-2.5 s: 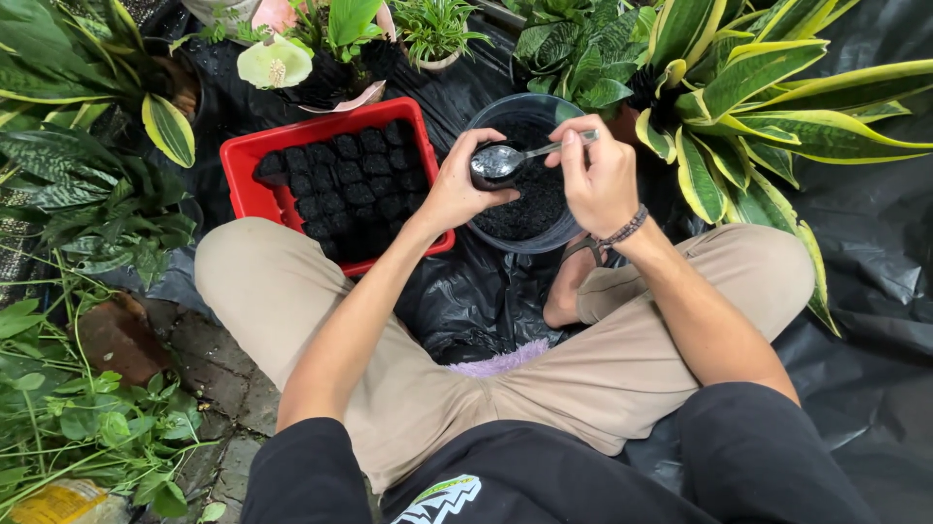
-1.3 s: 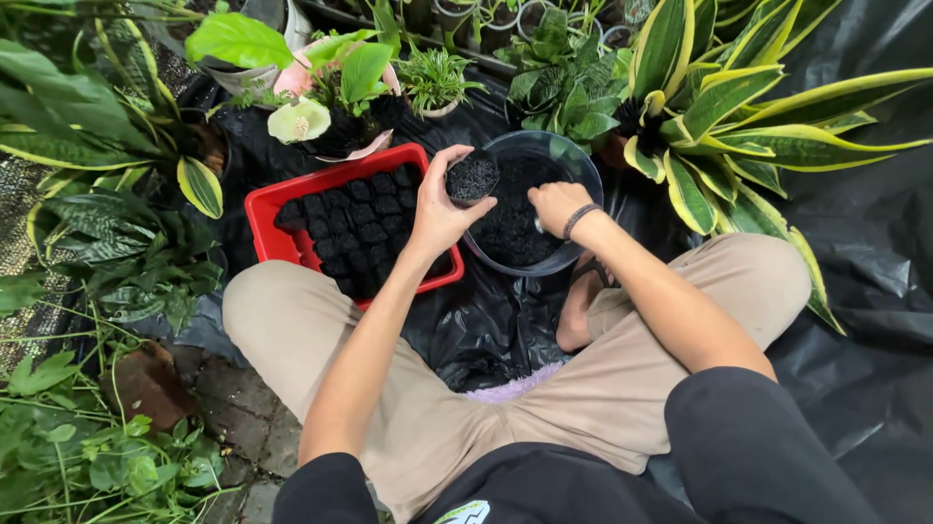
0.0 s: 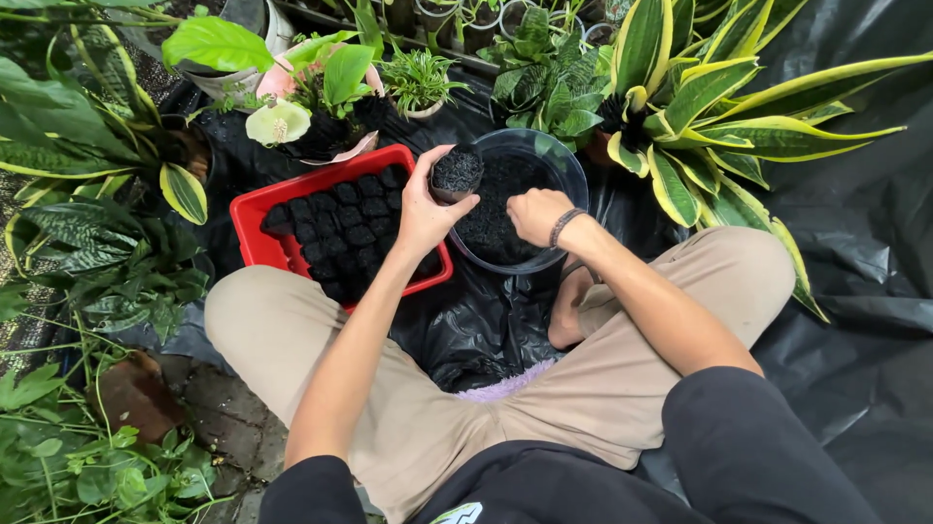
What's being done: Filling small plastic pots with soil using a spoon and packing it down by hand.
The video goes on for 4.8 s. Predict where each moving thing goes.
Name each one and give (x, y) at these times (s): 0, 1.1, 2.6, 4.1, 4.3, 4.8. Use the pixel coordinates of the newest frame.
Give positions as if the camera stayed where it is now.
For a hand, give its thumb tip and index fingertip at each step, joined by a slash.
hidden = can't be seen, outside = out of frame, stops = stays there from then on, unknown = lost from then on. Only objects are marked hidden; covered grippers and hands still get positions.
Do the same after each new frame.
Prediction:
small black plastic pot of soil: (456, 175) (471, 186) (470, 192) stops
metal spoon: hidden (516, 149) (502, 174) (495, 183) (501, 172) (493, 180)
left hand: (480, 202)/(455, 150) (490, 215)/(465, 162) (492, 220)/(469, 160) (486, 216)/(469, 162) stops
right hand: (515, 211)/(520, 219) (557, 146)/(532, 144) (554, 154)/(532, 162) (550, 157)/(530, 169) (545, 156)/(527, 163) (542, 160)/(522, 171)

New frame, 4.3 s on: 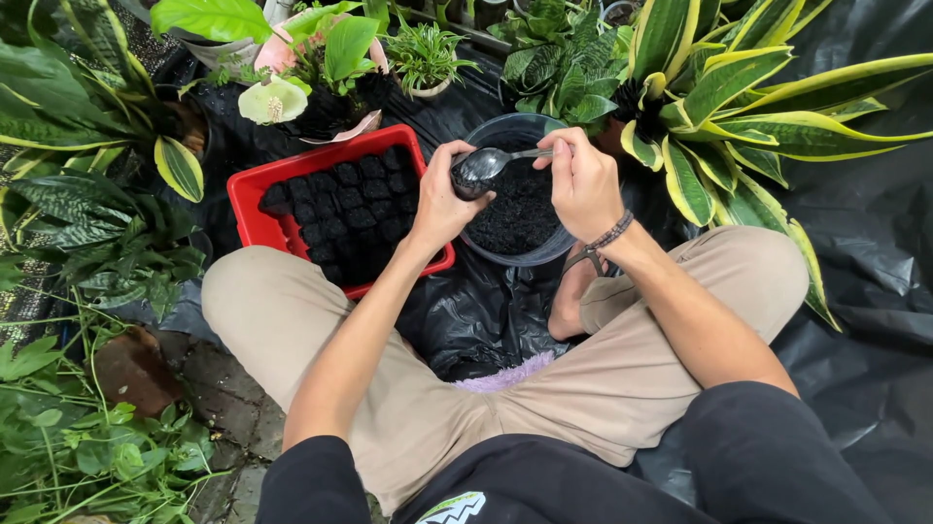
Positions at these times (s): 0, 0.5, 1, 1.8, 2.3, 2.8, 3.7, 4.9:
metal spoon: (513, 156) (505, 165) (507, 168) (510, 168) (509, 173) (521, 152) (562, 125) hidden
left hand: (493, 198)/(474, 148) (497, 204)/(480, 151) (499, 206)/(480, 147) (498, 212)/(487, 152) (503, 209)/(492, 158) (502, 215)/(489, 157) (487, 195)/(473, 143) (500, 208)/(481, 140)
right hand: (561, 140)/(541, 147) (558, 145)/(536, 156) (563, 144)/(542, 157) (561, 143)/(541, 154) (541, 152)/(532, 154) (573, 131)/(551, 141) (606, 104)/(592, 108) (524, 225)/(532, 224)

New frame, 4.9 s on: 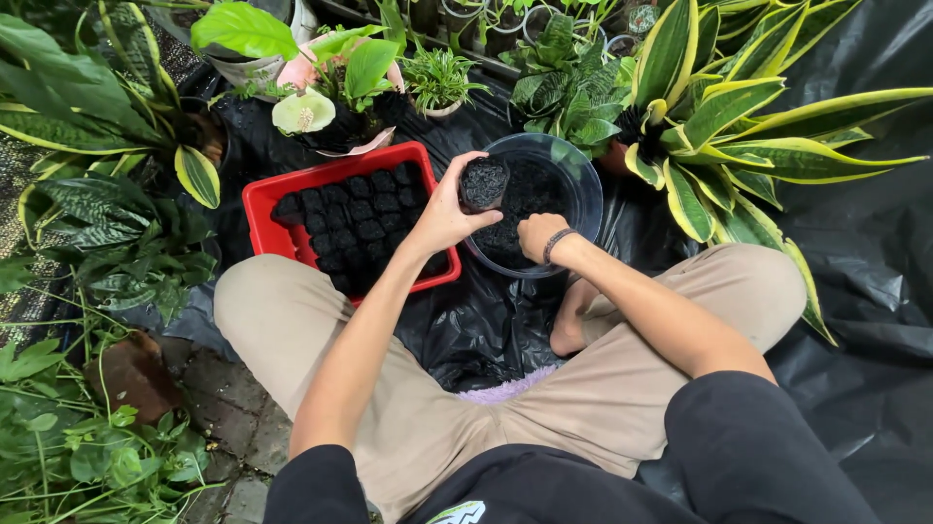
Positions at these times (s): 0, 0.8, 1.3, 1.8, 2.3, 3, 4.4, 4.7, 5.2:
metal spoon: hidden (523, 225) (553, 173) (541, 157) (509, 153) (513, 167) (518, 186) stops
left hand: (505, 222)/(488, 156) (497, 209)/(478, 151) (487, 203)/(469, 148) (500, 222)/(489, 165) (498, 203)/(476, 150) (501, 212)/(483, 153) (506, 219)/(493, 165) (504, 215)/(486, 168) (501, 219)/(480, 164)
right hand: (525, 241)/(534, 241) (524, 211)/(523, 222) (595, 151)/(577, 156) (589, 148)/(563, 148) (544, 192)/(529, 167) (570, 161)/(546, 160) (552, 165)/(548, 170) stops

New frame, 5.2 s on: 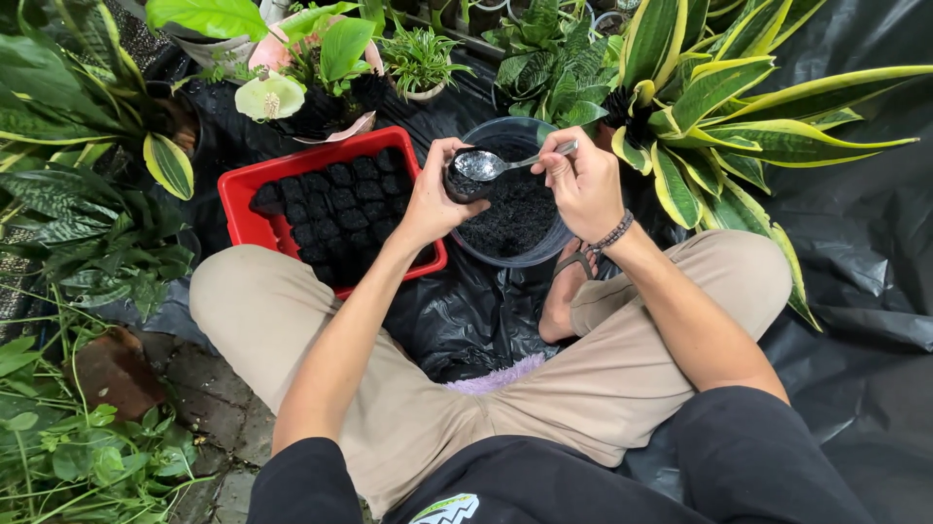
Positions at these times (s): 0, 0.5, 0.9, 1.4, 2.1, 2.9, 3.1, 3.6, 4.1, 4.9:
metal spoon: (509, 164) (511, 168) (513, 167) (509, 166) (512, 168) (510, 177) (508, 177) (507, 175) (509, 178) (527, 191)
left hand: (490, 205)/(468, 148) (493, 207)/(473, 148) (493, 213)/(474, 150) (487, 205)/(474, 142) (496, 201)/(473, 147) (492, 213)/(482, 157) (493, 210)/(484, 157) (495, 211)/(487, 159) (490, 215)/(485, 160) (491, 212)/(481, 135)
right hand: (545, 149)/(542, 158) (542, 152)/(542, 159) (541, 153)/(541, 161) (541, 154)/(541, 162) (543, 147)/(543, 159) (536, 154)/(537, 166) (537, 157)/(535, 169) (532, 160)/(532, 169) (534, 156)/(533, 167) (525, 165)/(533, 168)

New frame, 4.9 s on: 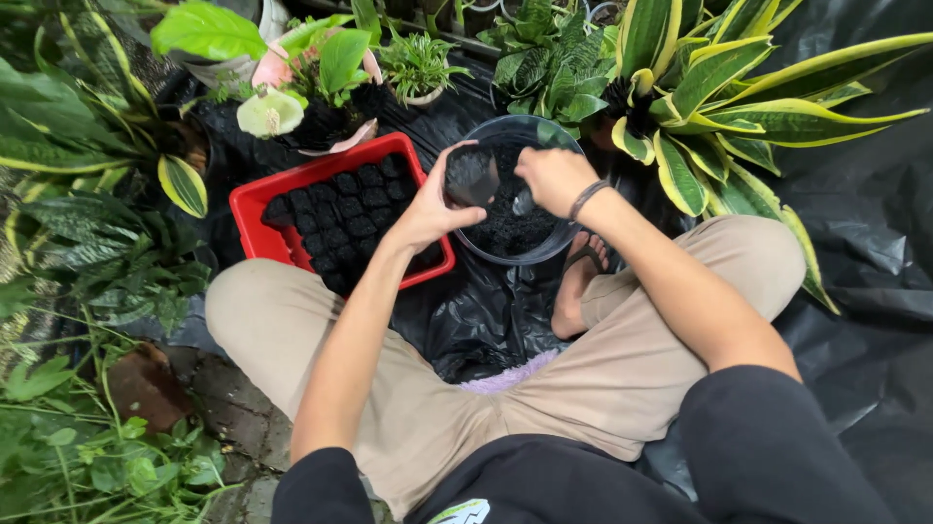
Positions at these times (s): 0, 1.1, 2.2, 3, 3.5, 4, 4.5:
small black plastic pot of soil: (471, 176) (467, 182) (452, 179) (461, 179) (456, 181) (456, 186) (460, 189)
metal spoon: (525, 194) hidden (541, 151) (486, 153) (483, 156) (487, 162) (488, 174)
left hand: (487, 218)/(472, 142) (489, 215)/(470, 156) (466, 203)/(449, 156) (483, 206)/(460, 152) (481, 206)/(458, 152) (482, 220)/(466, 152) (487, 216)/(462, 159)
right hand: (521, 168)/(530, 170) (505, 215)/(516, 220) (578, 113)/(565, 119) (518, 185)/(507, 168) (521, 197)/(506, 177) (536, 157)/(514, 156) (539, 147)/(518, 157)

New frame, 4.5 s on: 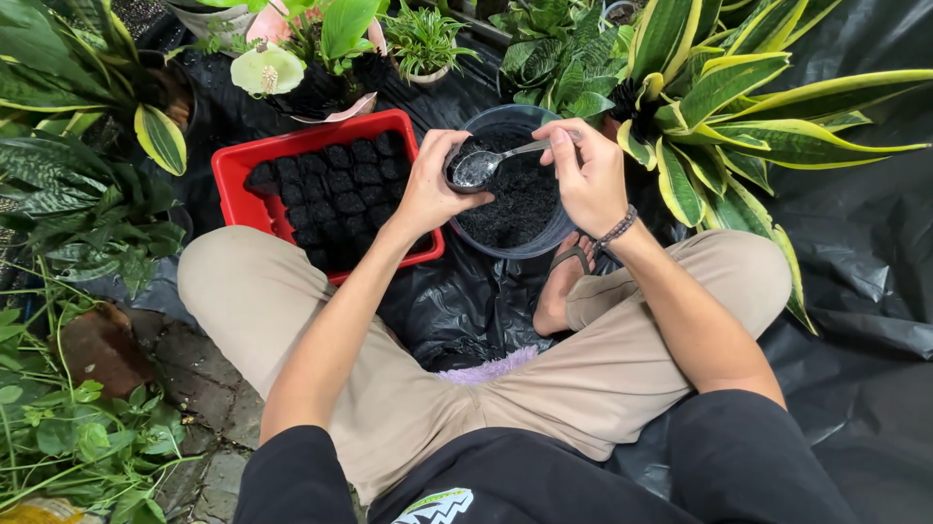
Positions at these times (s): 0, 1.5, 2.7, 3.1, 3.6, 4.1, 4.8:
left hand: (493, 199)/(475, 136) (494, 196)/(473, 151) (494, 207)/(486, 142) (494, 211)/(485, 138) (498, 211)/(488, 143) (495, 209)/(486, 146) (498, 203)/(495, 151)

